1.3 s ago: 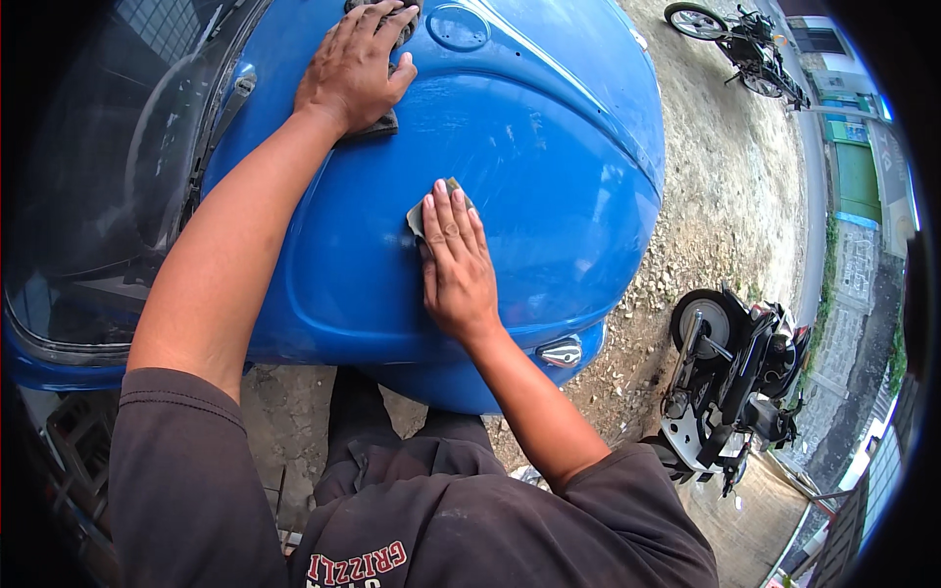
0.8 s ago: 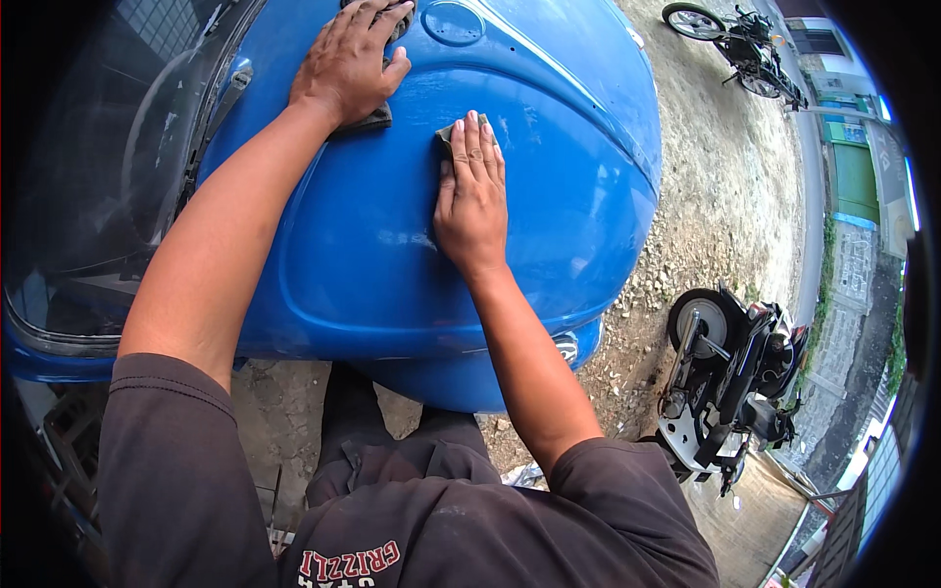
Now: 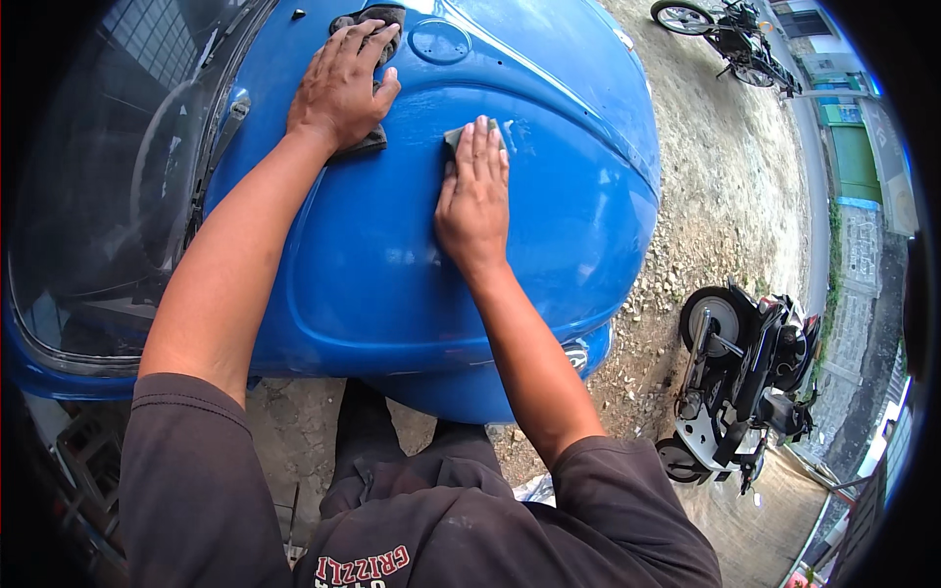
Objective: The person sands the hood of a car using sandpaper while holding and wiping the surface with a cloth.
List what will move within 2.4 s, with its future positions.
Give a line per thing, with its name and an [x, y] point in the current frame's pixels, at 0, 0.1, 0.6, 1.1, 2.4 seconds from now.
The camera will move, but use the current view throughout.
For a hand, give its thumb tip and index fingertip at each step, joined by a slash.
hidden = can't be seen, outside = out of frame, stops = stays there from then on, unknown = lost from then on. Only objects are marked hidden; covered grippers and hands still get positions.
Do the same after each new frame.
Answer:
folded gray sandpaper: [470, 144] [394, 222] [431, 155] [431, 133] [439, 237]
left hand: [389, 67]/[397, 21] [377, 68]/[386, 25] [392, 61]/[416, 25] [393, 66]/[417, 28] [386, 64]/[396, 15]
right hand: [449, 190]/[464, 138] [408, 243]/[410, 185] [417, 204]/[421, 147] [422, 163]/[438, 114] [435, 272]/[433, 221]

